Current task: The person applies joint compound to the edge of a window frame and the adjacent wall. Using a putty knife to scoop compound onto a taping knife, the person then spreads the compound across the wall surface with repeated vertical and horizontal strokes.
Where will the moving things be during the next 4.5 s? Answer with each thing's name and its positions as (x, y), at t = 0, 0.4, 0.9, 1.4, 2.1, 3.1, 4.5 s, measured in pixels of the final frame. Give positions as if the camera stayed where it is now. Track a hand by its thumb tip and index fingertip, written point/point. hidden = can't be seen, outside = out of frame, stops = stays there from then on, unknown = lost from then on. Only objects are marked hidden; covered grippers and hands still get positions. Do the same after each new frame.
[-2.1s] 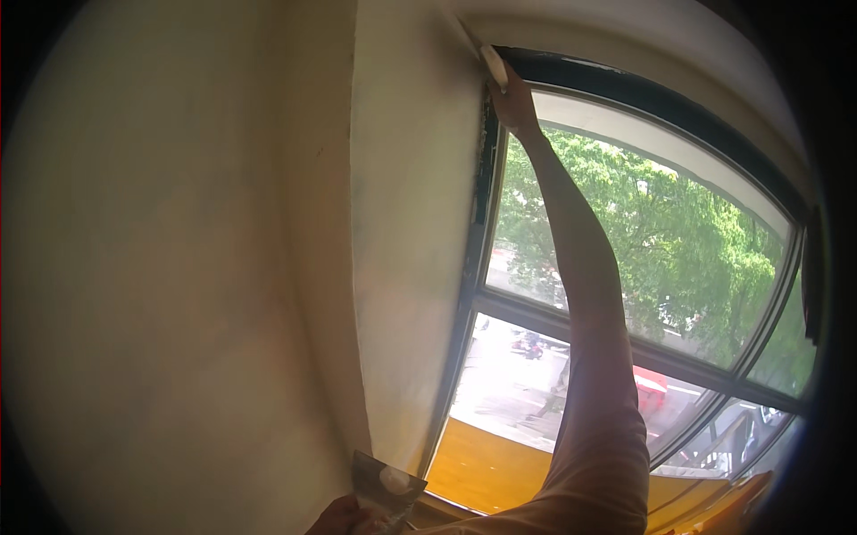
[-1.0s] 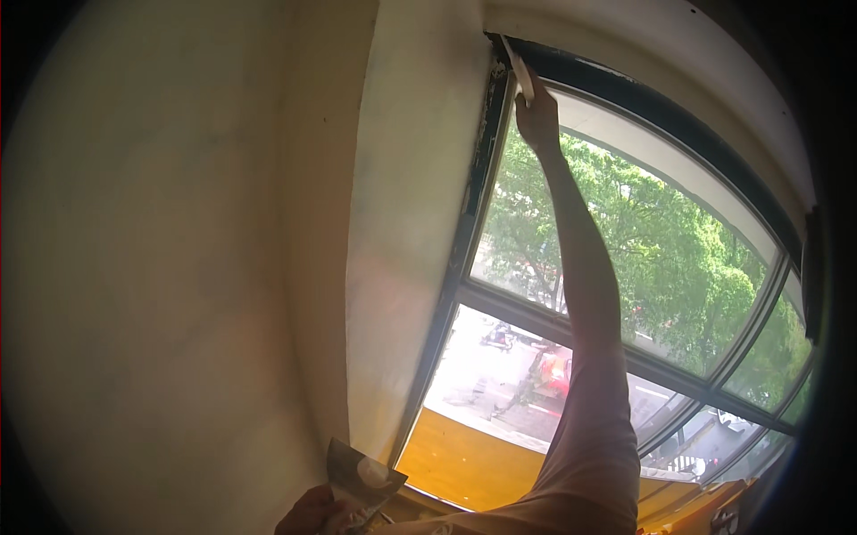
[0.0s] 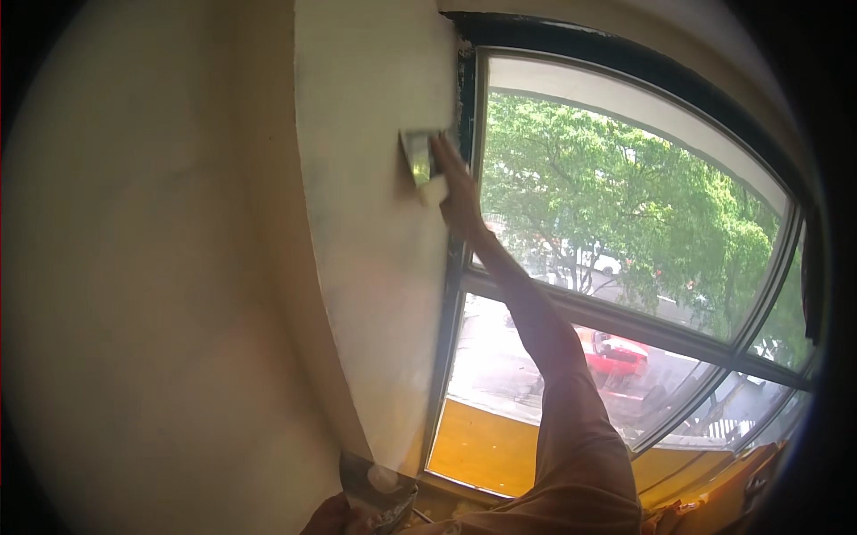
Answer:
wide taping knife with white grip: (424, 162) (466, 63) (418, 18) (423, 194) (376, 295) (460, 490) (466, 482)
small metal putty knife: (375, 490) (386, 484) (379, 484) (385, 486) (373, 499) (418, 469) (418, 486)
left hand: (357, 507)/(364, 494) (364, 500)/(372, 490) (359, 502)/(368, 492) (369, 508)/(377, 494) (359, 518)/(363, 508) (428, 489)/(420, 474) (405, 505)/(409, 503)
right hand: (446, 180)/(436, 136) (466, 91)/(465, 54) (443, 45)/(424, 3) (450, 201)/(424, 162) (388, 301)/(361, 282) (488, 477)/(465, 472) (483, 491)/(470, 476)

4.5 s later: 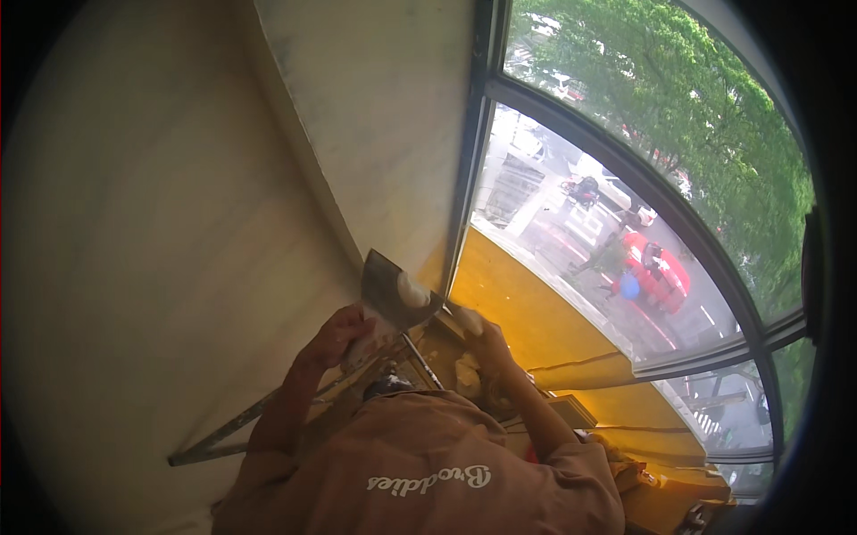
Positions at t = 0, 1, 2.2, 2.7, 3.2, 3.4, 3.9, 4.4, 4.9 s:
wide taping knife with white grip: (453, 314) (431, 305) (413, 327) (448, 292) (423, 265) (433, 263) (440, 256) (436, 270) (441, 247)
small metal putty knife: (395, 297) (355, 330) (383, 300) (307, 339) (275, 370) (290, 369) (302, 351) (290, 364) (302, 359)
left hand: (374, 315)/(382, 315) (340, 353)/(345, 348) (353, 308)/(377, 290) (303, 356)/(302, 347) (278, 386)/(276, 382) (289, 386)/(287, 383) (300, 370)/(294, 370) (287, 380)/(286, 378) (299, 375)/(296, 372)
right hand: (466, 331)/(458, 308) (435, 332)/(425, 309) (435, 322)/(422, 310) (456, 290)/(458, 283) (429, 262)/(433, 255) (435, 257)/(439, 252) (445, 251)/(449, 243) (438, 265)/(442, 260) (443, 240)/(447, 234)

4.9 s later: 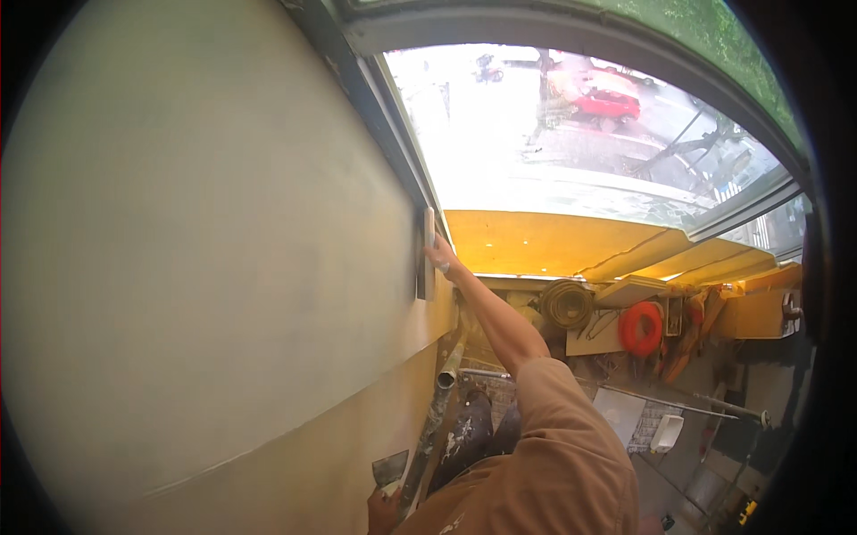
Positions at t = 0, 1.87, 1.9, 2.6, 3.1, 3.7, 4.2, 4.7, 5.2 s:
wide taping knife with white grip: (426, 254) (535, 371) (528, 362) (437, 270) (422, 266) (395, 237) (444, 234) (422, 228) (405, 253)
small metal putty knife: (390, 472) (417, 349) (408, 360) (368, 469) (377, 463) (384, 440) (370, 443) (378, 462) (379, 461)
left hand: (400, 489)/(395, 486) (416, 376)/(418, 351) (408, 390)/(404, 366) (381, 487)/(372, 482) (388, 483)/(377, 476) (392, 463)/(378, 452) (385, 465)/(372, 451) (389, 479)/(377, 468) (391, 479)/(379, 468)
right hand: (422, 245)/(421, 234) (568, 383)/(549, 347) (560, 366)/(543, 332) (435, 264)/(435, 247) (421, 259)/(424, 241) (389, 227)/(398, 216) (450, 252)/(453, 227) (432, 242)/(427, 222) (427, 266)/(417, 235)

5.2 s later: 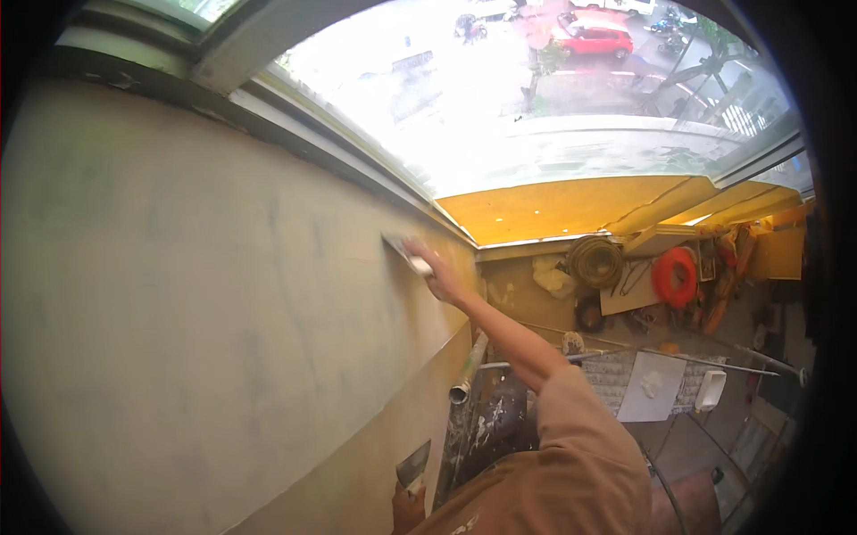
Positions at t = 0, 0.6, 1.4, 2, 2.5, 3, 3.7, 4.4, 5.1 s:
wide taping knife with white grip: (407, 254) (396, 222) (411, 296) (447, 264) (445, 255) (418, 248) (296, 204) outside (528, 432)
small metal putty knife: (412, 469) (415, 461) (414, 454) (417, 467) (437, 464) (453, 452) (447, 444) (433, 471) (400, 496)
left hand: (425, 486)/(412, 475) (424, 481)/(413, 471) (423, 474)/(412, 466) (429, 485)/(421, 478) (446, 485)/(437, 481) (464, 472)/(455, 472) (463, 468)/(453, 465) (448, 494)/(462, 485) (429, 518)/(397, 504)
right hand: (434, 263)/(416, 233) (414, 246)/(396, 214) (435, 295)/(411, 274) (447, 252)/(444, 244) (437, 247)/(435, 237) (410, 232)/(407, 223) (280, 160)/(278, 160) outside (551, 436)/(525, 400)

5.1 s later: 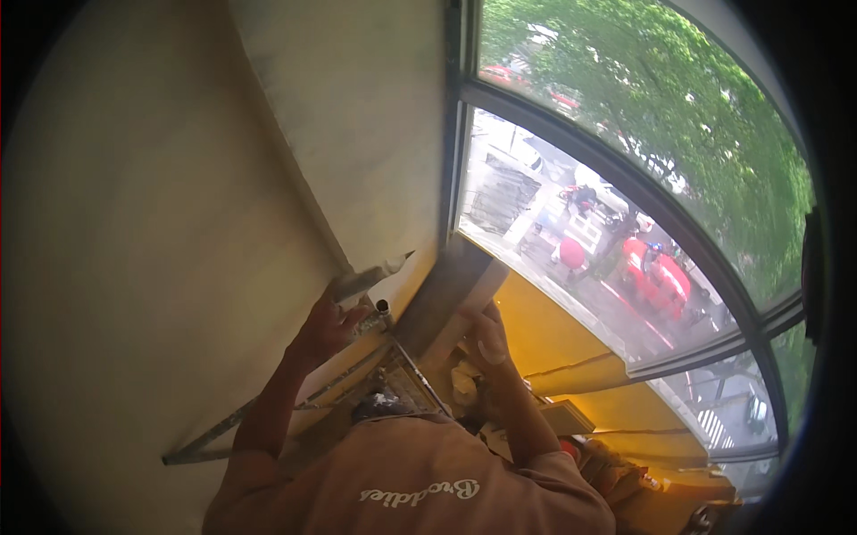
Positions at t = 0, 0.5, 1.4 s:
wide taping knife with white grip: (449, 301) (438, 284) (414, 290)
small metal putty knife: (371, 277) (336, 288) (292, 377)
left hand: (361, 310)/(361, 283) (320, 307)/(334, 285) (291, 392)/(284, 378)
right hand: (458, 308)/(459, 284) (458, 288)/(458, 272) (419, 279)/(422, 276)

